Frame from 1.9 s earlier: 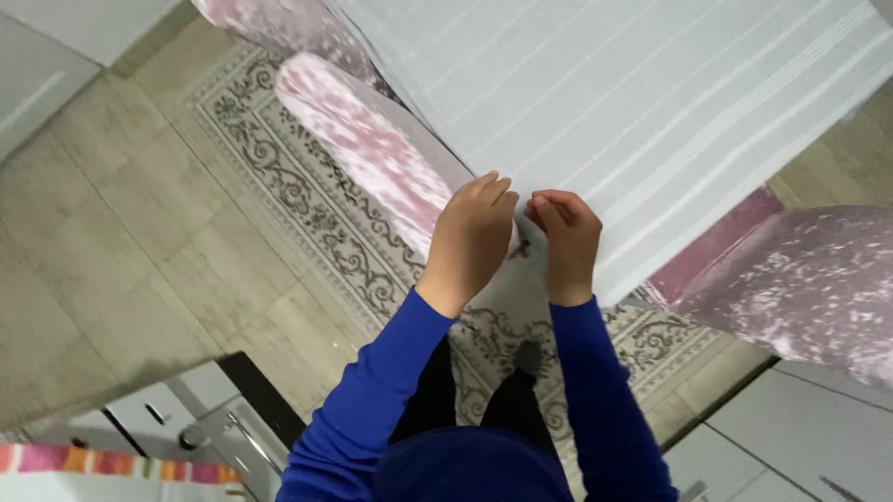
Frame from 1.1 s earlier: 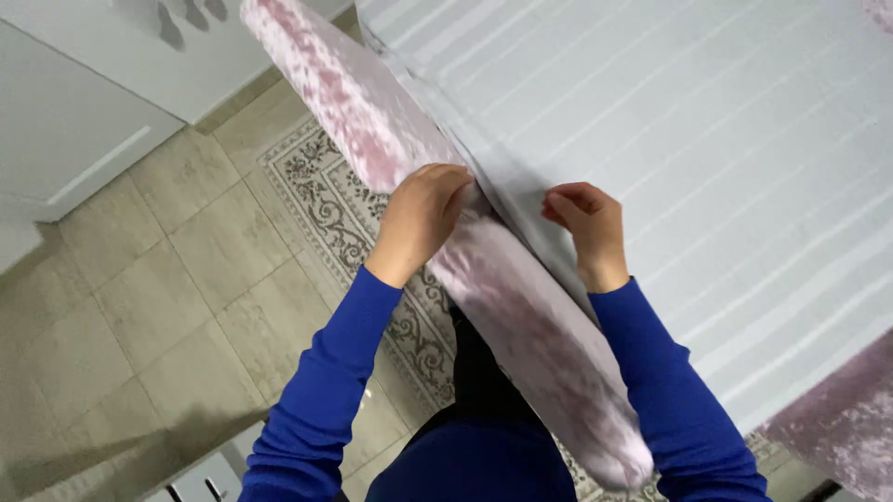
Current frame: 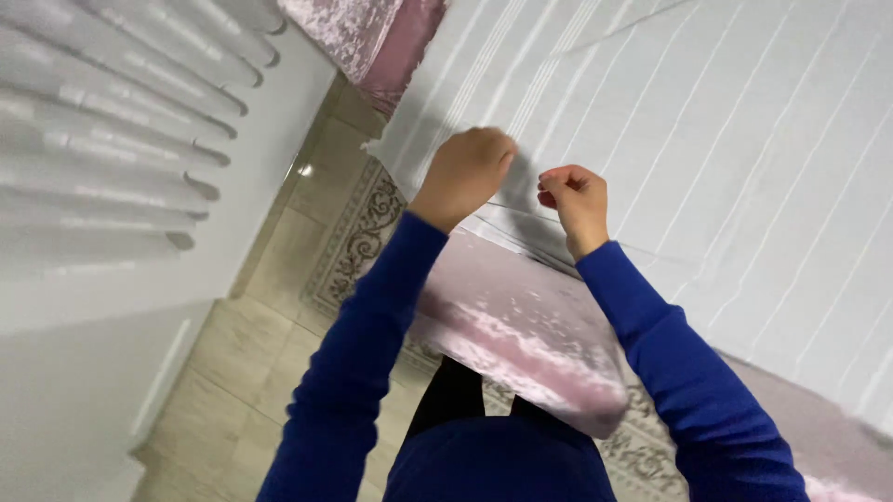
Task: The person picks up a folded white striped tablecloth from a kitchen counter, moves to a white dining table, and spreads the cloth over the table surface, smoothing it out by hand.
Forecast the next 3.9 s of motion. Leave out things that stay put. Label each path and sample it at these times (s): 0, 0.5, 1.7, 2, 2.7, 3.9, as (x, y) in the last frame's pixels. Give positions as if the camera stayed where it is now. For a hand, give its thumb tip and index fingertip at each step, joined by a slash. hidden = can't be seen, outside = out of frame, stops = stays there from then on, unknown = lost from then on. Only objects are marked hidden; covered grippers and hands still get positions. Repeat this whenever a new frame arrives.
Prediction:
white striped tablecloth: (726, 153) (726, 153) (709, 209) (707, 212) (688, 196) (665, 184)
left hand: (507, 159)/(501, 168) (537, 141)/(534, 147) (470, 196)/(473, 173) (463, 193)/(462, 169) (464, 198)/(466, 174) (452, 134)/(458, 135)
right hand: (542, 181)/(542, 181) (553, 184)/(552, 183) (536, 252)/(550, 234) (534, 255)/(545, 235) (507, 222)/(513, 201) (494, 168)/(492, 155)

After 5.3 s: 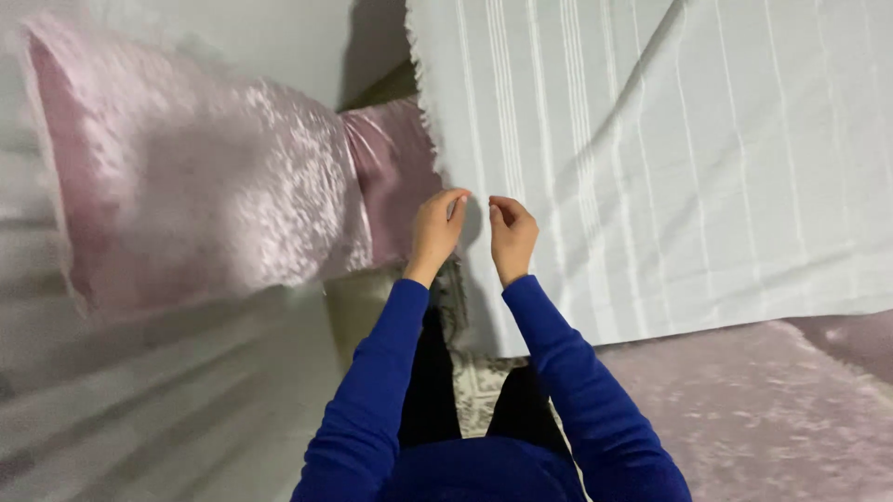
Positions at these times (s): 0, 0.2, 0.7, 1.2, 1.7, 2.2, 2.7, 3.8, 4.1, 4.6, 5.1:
white striped tablecloth: (726, 146) (726, 146) (726, 146) (726, 146) (640, 57) (626, 56) (628, 52) (658, 96) (665, 116) (689, 130) (689, 130)
left hand: (463, 195)/(469, 192) (432, 174)/(441, 172) (424, 95)/(430, 95) outside outside outside outside (449, 33)/(442, 3) (474, 96)/(481, 71) (479, 159)/(487, 144) (536, 214)/(545, 214)
right hand: (496, 206)/(492, 196) (477, 186)/(476, 175) (456, 113)/(460, 106) outside outside outside outside (484, 78)/(489, 58) (495, 131)/(504, 111) (507, 196)/(517, 178) (576, 265)/(579, 256)

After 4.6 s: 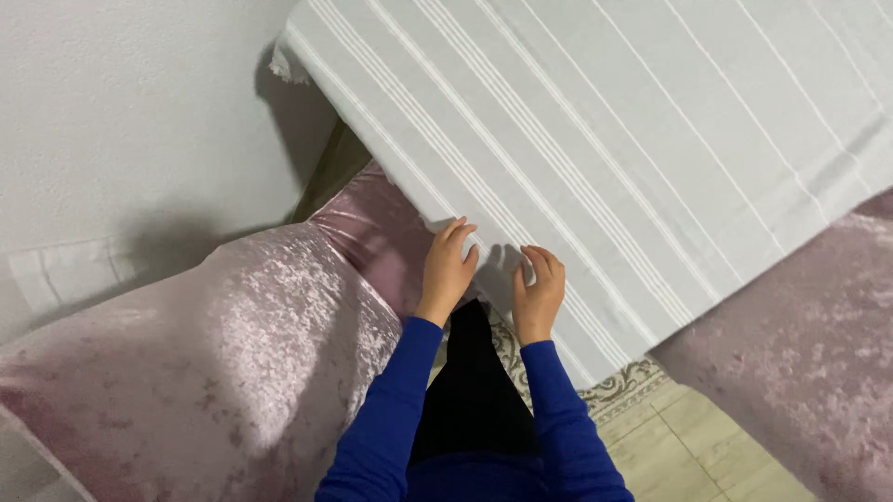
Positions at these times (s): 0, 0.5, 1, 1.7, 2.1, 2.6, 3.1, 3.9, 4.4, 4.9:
left hand: (475, 247)/(474, 227) (573, 304)/(582, 299) (747, 422)/(758, 422) outside outside outside outside outside outside outside
right hand: (522, 267)/(523, 248) (641, 334)/(639, 323) (845, 477)/(844, 464) outside outside outside outside outside outside outside

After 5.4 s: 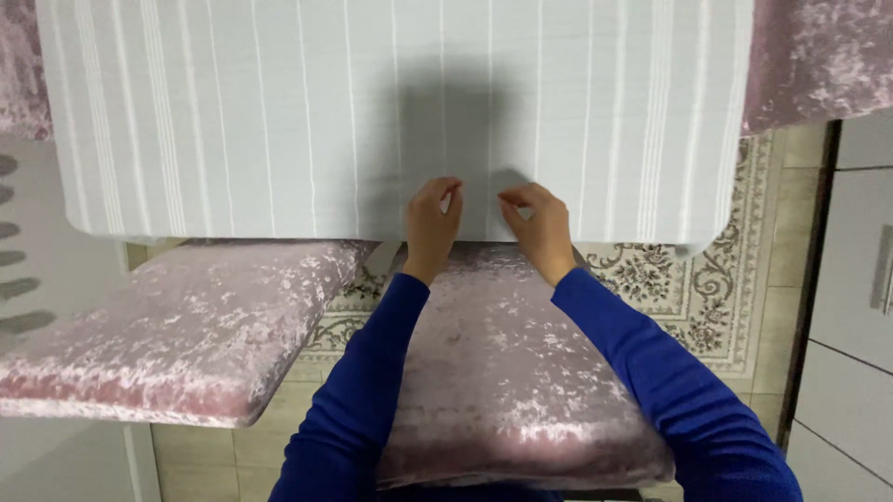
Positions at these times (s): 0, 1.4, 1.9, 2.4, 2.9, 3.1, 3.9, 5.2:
white striped tablecloth: (398, 98) (399, 122) (393, 93) (391, 40) stops
left hand: (456, 189)/(461, 182) (443, 249)/(444, 248) (448, 210)/(451, 210) (456, 149)/(457, 147) (476, 111)/(476, 108) (513, 81)/(517, 78) (824, 167)/(833, 164) outside
right hand: (503, 203)/(501, 193) (493, 245)/(493, 243) (494, 209)/(497, 208) (496, 156)/(494, 155) (512, 112)/(513, 112) (547, 111)/(547, 108) outside/(888, 203) outside

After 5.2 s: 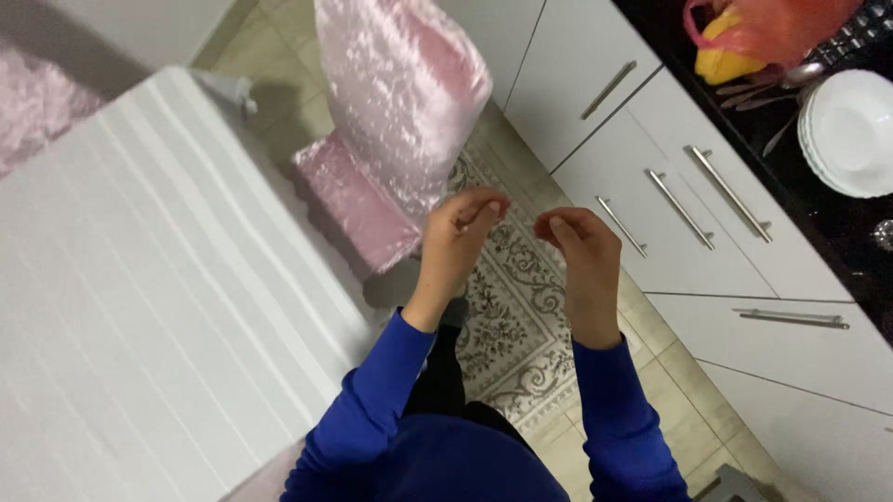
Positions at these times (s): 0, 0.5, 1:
left hand: (495, 200)/(509, 194) (541, 77)/(554, 71) outside
right hand: (554, 215)/(542, 216) (609, 95)/(595, 92) outside

